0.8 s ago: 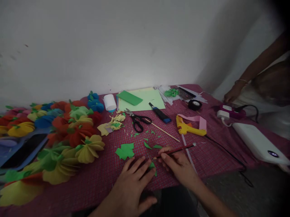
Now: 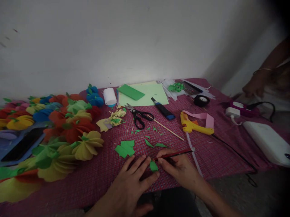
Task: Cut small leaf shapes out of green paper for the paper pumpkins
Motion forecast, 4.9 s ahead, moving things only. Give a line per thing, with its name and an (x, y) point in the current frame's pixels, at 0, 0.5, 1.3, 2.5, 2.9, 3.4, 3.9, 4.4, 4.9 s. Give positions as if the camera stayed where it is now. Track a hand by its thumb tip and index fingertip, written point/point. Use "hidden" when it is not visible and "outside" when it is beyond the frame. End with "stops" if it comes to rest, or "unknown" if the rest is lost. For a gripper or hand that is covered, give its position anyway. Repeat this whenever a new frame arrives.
red and black pencil: (174, 154) (174, 155) (174, 154) (173, 153) (173, 152) (172, 155) (179, 150) (175, 154) (175, 154)
left hand: (146, 204)/(159, 174) (146, 203)/(160, 175) (145, 202)/(160, 176) (144, 202)/(165, 180) (143, 203)/(166, 185) (141, 204)/(166, 185) (142, 198)/(160, 176) stops
right hand: (161, 159)/(157, 162) (160, 158)/(155, 161) (160, 158)/(156, 161) (162, 164)/(166, 171) (162, 164)/(164, 171) (164, 168)/(166, 175) (163, 156)/(162, 159) (161, 158)/(158, 162) (160, 158)/(157, 160)

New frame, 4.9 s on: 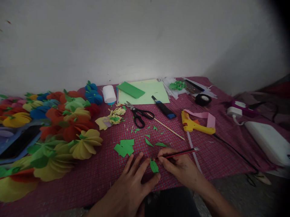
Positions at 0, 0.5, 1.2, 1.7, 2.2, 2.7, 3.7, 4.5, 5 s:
left hand: (142, 198)/(159, 176) (140, 200)/(160, 177) (140, 200)/(160, 176) (141, 201)/(161, 177) (141, 203)/(160, 176) (140, 202)/(160, 176) (138, 203)/(161, 177) stops
right hand: (161, 158)/(158, 160) (159, 158)/(157, 159) (162, 158)/(161, 162) (160, 159)/(159, 162) (163, 161)/(163, 166) (162, 162)/(161, 166) (165, 163)/(164, 168) (164, 160)/(162, 164) (160, 161)/(158, 165)

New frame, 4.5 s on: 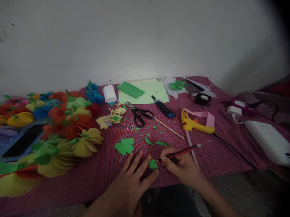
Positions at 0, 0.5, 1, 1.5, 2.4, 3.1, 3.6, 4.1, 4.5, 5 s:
red and black pencil: (178, 153) (175, 156) (177, 155) (175, 156) (176, 155) (177, 156) (175, 158) (210, 159) (184, 202) (157, 187)
left hand: (137, 199)/(158, 172) (136, 200)/(158, 172) (136, 198)/(158, 172) (137, 199)/(158, 172) (134, 200)/(159, 174) (135, 201)/(161, 176) (136, 199)/(161, 175) (129, 195)/(156, 175) (129, 178)/(138, 167) (131, 178)/(137, 169)
right hand: (163, 158)/(161, 162) (159, 159)/(157, 163) (161, 159)/(160, 164) (161, 162)/(160, 166) (162, 163)/(160, 167) (163, 164)/(162, 168) (162, 167)/(162, 173) (184, 146)/(180, 143) (168, 181)/(160, 175) (162, 170)/(151, 166)

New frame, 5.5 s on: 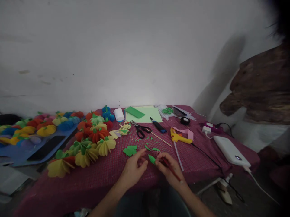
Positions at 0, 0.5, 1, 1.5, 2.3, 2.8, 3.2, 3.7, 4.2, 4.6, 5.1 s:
red and black pencil: (171, 169) (177, 168) (176, 161) (166, 145) (173, 162) (166, 181) (163, 181) (167, 155) (165, 158) stops
green paper leaf: (152, 159) (154, 159) (161, 154) (160, 143) stops
green paper leaf: (156, 149) (156, 149) (156, 149) (156, 149) (158, 151) (150, 165) (150, 164) (149, 161) stops
left hand: (146, 162)/(147, 151) (153, 156)/(151, 162) (148, 147)/(150, 146) (152, 150)/(154, 147) (156, 152)/(155, 155) (147, 167)/(148, 167) (146, 168)/(148, 167) (138, 174)/(151, 169) (139, 176)/(151, 170) (136, 174)/(151, 170) (136, 175)/(151, 169)
right hand: (155, 161)/(155, 161) (162, 160)/(164, 155) (164, 154)/(163, 153) (164, 141)/(162, 141) (166, 151)/(163, 151) (159, 171)/(152, 169) (158, 171)/(150, 169) (157, 158)/(154, 160) (154, 160)/(152, 160) (153, 160)/(151, 159) (153, 159)/(150, 158)

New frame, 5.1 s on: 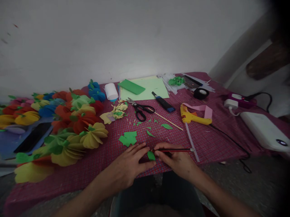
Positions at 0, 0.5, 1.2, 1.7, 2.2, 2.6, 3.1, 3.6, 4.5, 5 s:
red and black pencil: (173, 150) (173, 151) (173, 148) (173, 148) (173, 148) (173, 148) (179, 141) (176, 146) (174, 148) (176, 149)
left hand: (137, 168)/(156, 163) (135, 170)/(156, 164) (135, 171)/(156, 164) (133, 172)/(155, 164) (134, 174)/(155, 168) (134, 173)/(156, 169) (132, 174)/(157, 160) (131, 175)/(155, 162) (132, 175)/(156, 163) (132, 176)/(156, 164)
right hand: (158, 152)/(154, 150) (157, 152)/(154, 151) (158, 153)/(155, 155) (159, 153)/(155, 155) (160, 156)/(159, 160) (160, 158)/(160, 162) (163, 145)/(162, 146) (160, 150)/(159, 152) (159, 152)/(156, 154) (160, 154)/(158, 157)

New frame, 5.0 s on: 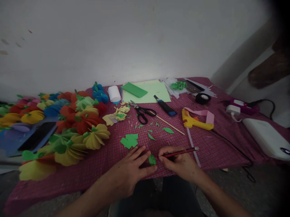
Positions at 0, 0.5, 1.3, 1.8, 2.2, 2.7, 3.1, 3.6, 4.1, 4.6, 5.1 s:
red and black pencil: (177, 153) (176, 153) (177, 154) (177, 155) (184, 147) (177, 153) (174, 154) (174, 154) (175, 155) (175, 155) (177, 154)
right hand: (162, 158)/(159, 161) (162, 157)/(159, 159) (163, 160)/(161, 162) (163, 163)/(161, 166) (165, 152)/(165, 154) (161, 155)/(159, 157) (160, 156)/(157, 159) (160, 156)/(157, 157) (161, 156)/(159, 159) (161, 157)/(157, 159) (163, 158)/(161, 161)

